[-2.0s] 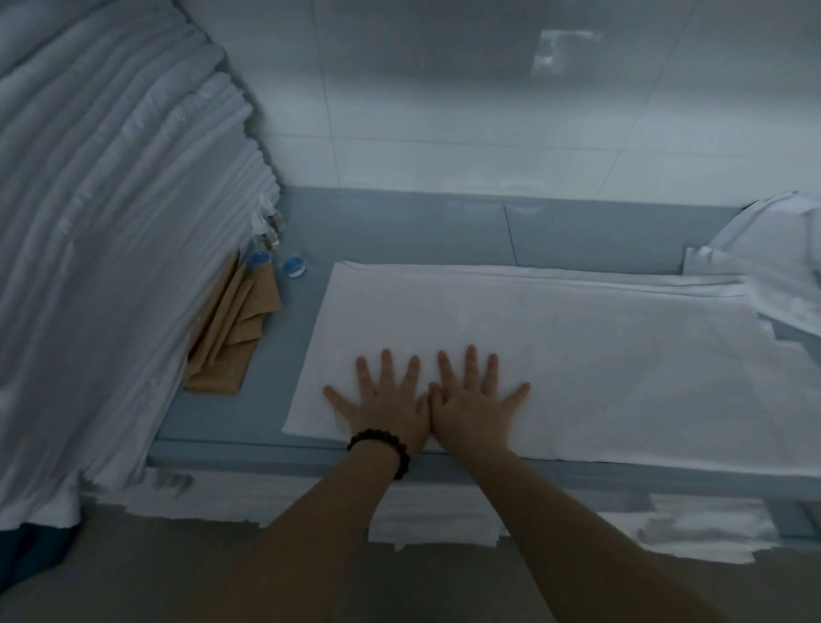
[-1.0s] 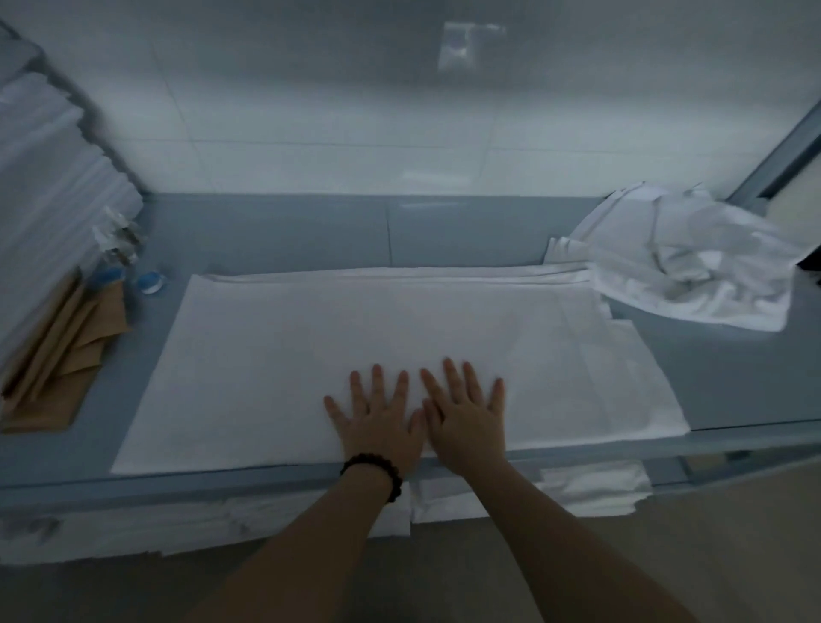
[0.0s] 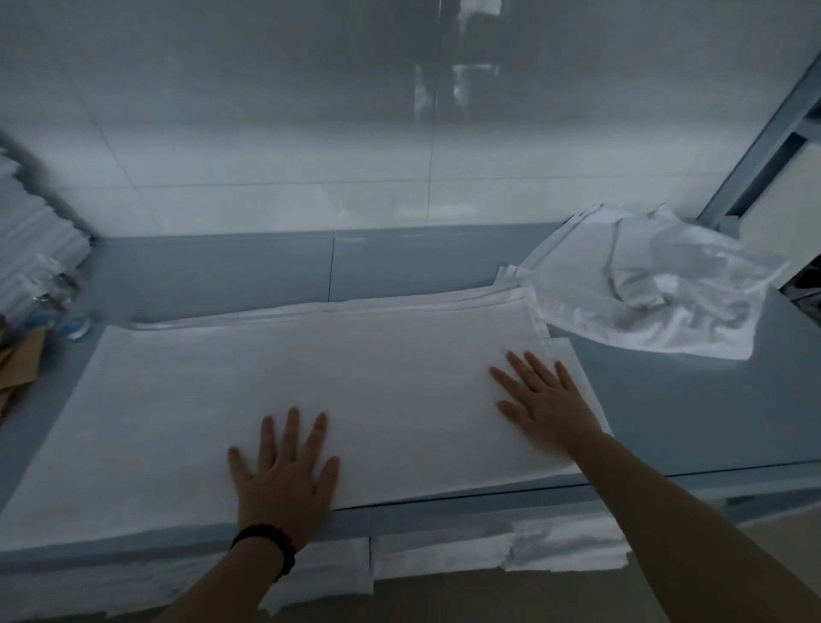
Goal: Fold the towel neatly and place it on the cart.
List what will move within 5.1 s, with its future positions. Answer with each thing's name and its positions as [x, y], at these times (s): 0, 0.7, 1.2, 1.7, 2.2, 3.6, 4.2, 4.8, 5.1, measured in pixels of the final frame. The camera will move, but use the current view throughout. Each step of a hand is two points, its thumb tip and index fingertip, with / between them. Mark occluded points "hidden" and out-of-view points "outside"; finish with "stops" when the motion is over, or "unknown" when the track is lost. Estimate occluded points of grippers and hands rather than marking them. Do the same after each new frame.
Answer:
white folded towel: [321, 405] [349, 388] [348, 397] [350, 428] [282, 479] [143, 564] outside [229, 462] [232, 447]
left hand: [330, 457]/[317, 412] [446, 537]/[435, 444] [461, 536]/[476, 466] [374, 595]/[413, 542] outside outside outside [103, 398]/[76, 396] [115, 403]/[96, 390]
right hand: [501, 398]/[495, 360] [494, 456]/[508, 413] [524, 430]/[510, 396] [454, 456]/[443, 412] [392, 563]/[384, 508] [332, 615]/[302, 600] [266, 592]/[300, 528] [312, 376]/[338, 382] [318, 380]/[347, 365]

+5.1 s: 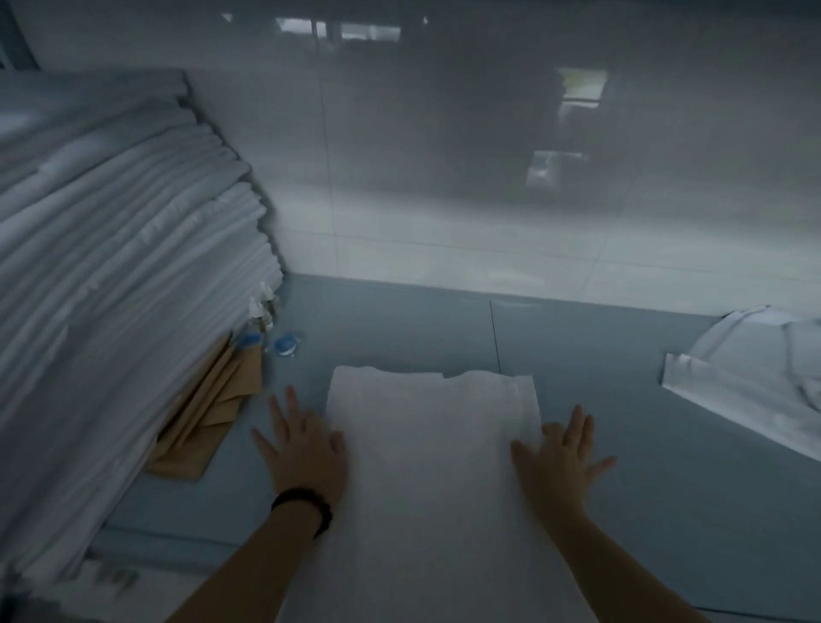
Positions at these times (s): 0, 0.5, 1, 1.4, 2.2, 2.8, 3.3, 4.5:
white folded towel: [434, 495] [427, 487] [434, 473] [433, 475] [432, 505] [443, 443] [444, 450] [461, 472]
left hand: [338, 428]/[316, 412] [400, 421]/[380, 386] [379, 429]/[370, 393] [372, 439]/[348, 404] [387, 509]/[371, 463] [402, 455]/[391, 423] [390, 526]/[383, 472] [388, 470]/[363, 432]
right hand: [516, 442]/[539, 431] [421, 421]/[426, 388] [407, 418]/[390, 390] [464, 395]/[475, 373] [481, 484]/[488, 444] [445, 452]/[453, 420] [402, 503]/[407, 459] [469, 536]/[463, 489]

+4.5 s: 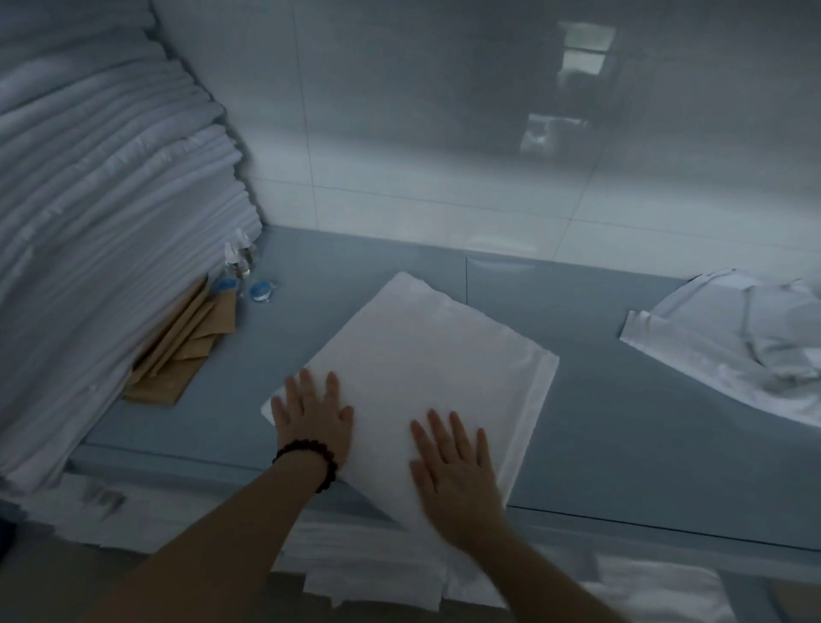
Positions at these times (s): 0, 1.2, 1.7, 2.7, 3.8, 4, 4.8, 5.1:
white folded towel: [417, 405] [418, 433] [422, 435] [407, 411] [385, 397] [369, 396] [349, 390] [334, 353]
left hand: [349, 402]/[329, 369] [368, 403]/[325, 369] [369, 405]/[325, 370] [372, 358]/[346, 323] [313, 386]/[298, 347] [290, 384]/[274, 346] [271, 396]/[250, 370] [312, 398]/[290, 360]
right hand: [418, 457]/[417, 418] [398, 332]/[393, 309] [444, 331]/[455, 308] [476, 395]/[477, 360] [410, 395]/[427, 362] [385, 393]/[404, 362] [371, 400]/[390, 374] [405, 405]/[429, 376]

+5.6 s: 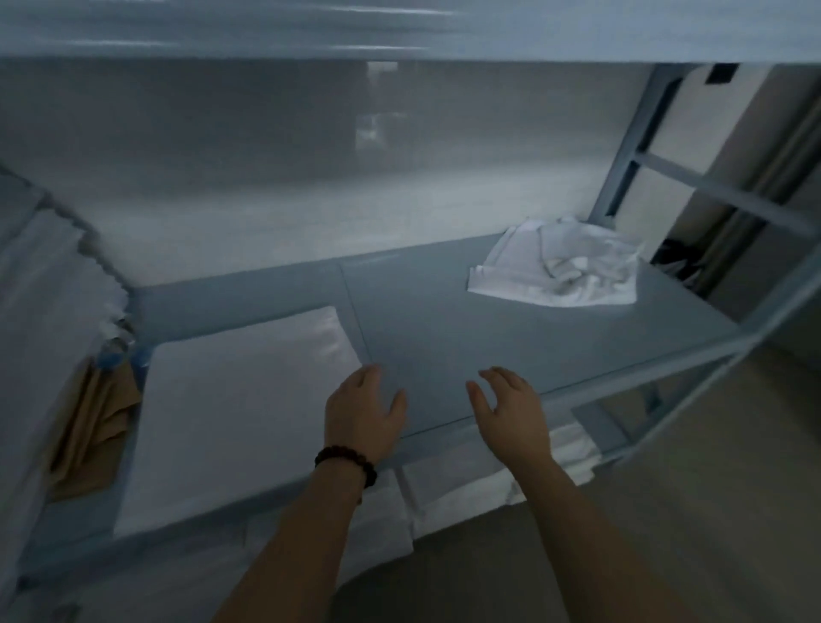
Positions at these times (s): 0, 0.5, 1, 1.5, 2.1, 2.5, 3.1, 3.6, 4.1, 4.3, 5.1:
white loose towel: [561, 263] [561, 263] [561, 263] [561, 263] [561, 263] [553, 267] [543, 281] [528, 317] [485, 339] [484, 340] [480, 348]
left hand: [400, 387]/[381, 369] [553, 371]/[525, 345] [630, 351]/[596, 326] [618, 310]/[587, 291] [623, 303]/[593, 286] [616, 299]/[586, 279] [589, 318]/[568, 300] [558, 367]/[535, 340] [488, 388]/[451, 364] [486, 374]/[448, 362] [486, 341]/[482, 341]
right hand: [471, 386]/[482, 376] [624, 368]/[620, 365] [683, 351]/[678, 342] [652, 316]/[651, 307] [645, 300]/[638, 291] [623, 292]/[621, 263] [619, 312]/[607, 292] [600, 368]/[583, 339] [529, 405]/[512, 376] [526, 400]/[511, 366] [531, 333]/[525, 333]

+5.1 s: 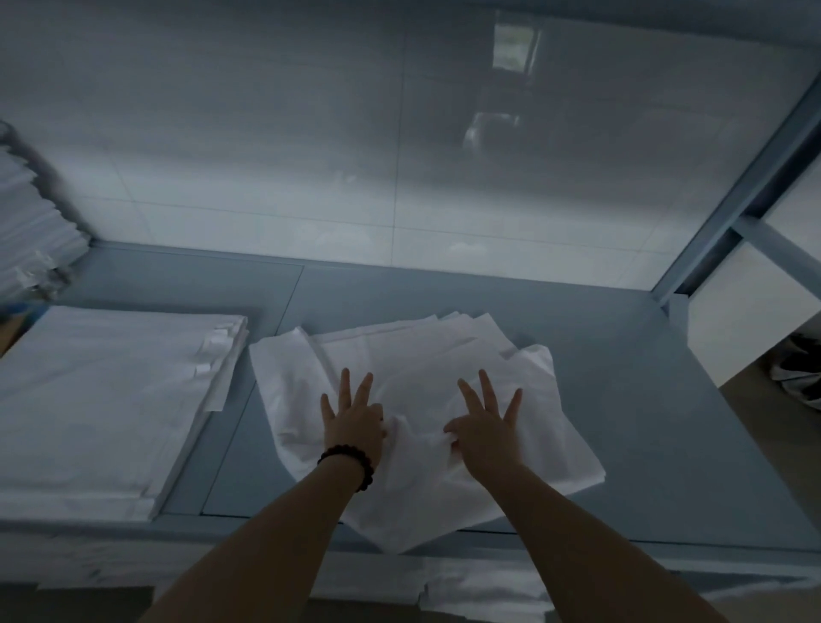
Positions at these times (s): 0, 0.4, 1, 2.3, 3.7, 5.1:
white loose towel: [421, 417] [420, 422] [411, 436] [414, 448] [505, 368] [459, 425]
left hand: [382, 425]/[382, 421] [367, 398]/[370, 401] [333, 522]/[332, 525] [458, 579]/[444, 512] [505, 444]/[504, 376] [232, 575]/[250, 558]
right hand: [450, 435]/[445, 431] [478, 436]/[467, 432] [409, 568]/[401, 461] [494, 511]/[492, 436] [535, 400]/[544, 395] [553, 591]/[555, 573]

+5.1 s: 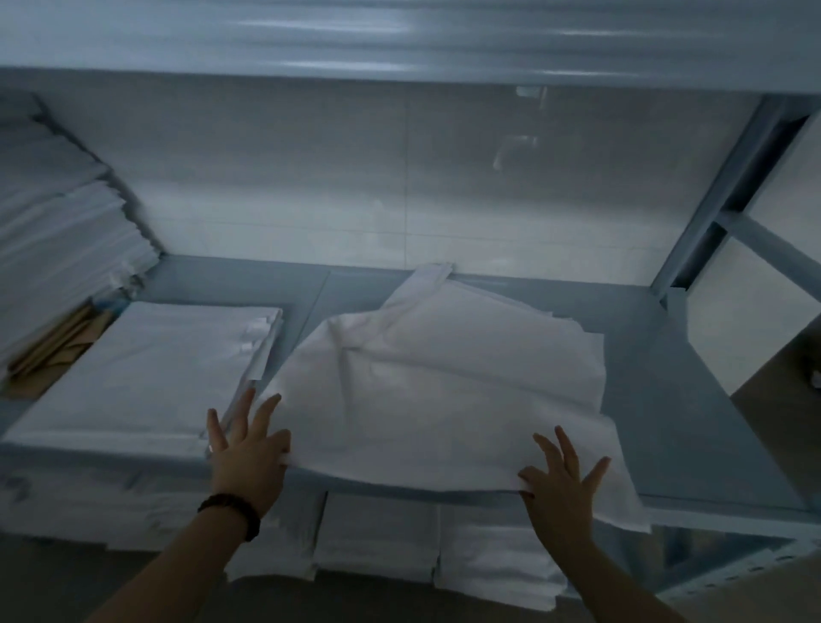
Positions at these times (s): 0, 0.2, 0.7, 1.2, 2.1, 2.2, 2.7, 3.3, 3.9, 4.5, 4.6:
white loose towel: [455, 392] [444, 402] [446, 375] [467, 386] [529, 512] [525, 513] [503, 478] [481, 456] [474, 425] [467, 399] [468, 397]
left hand: [267, 485]/[280, 469] [321, 493]/[336, 456] [327, 449]/[342, 439] [284, 388]/[294, 385] [345, 610]/[347, 616] [349, 610]/[350, 615] [477, 511]/[460, 448] [492, 473]/[475, 428] [466, 428]/[454, 395] [440, 375]/[418, 350] [439, 375]/[419, 349]
right hand: [529, 521]/[528, 501] [531, 508]/[522, 490] [560, 500]/[554, 483] [620, 458]/[607, 449] outside outside [631, 574]/[622, 564] [541, 571]/[526, 496] [497, 443]/[493, 411] [529, 365]/[528, 346] [552, 354]/[557, 336]

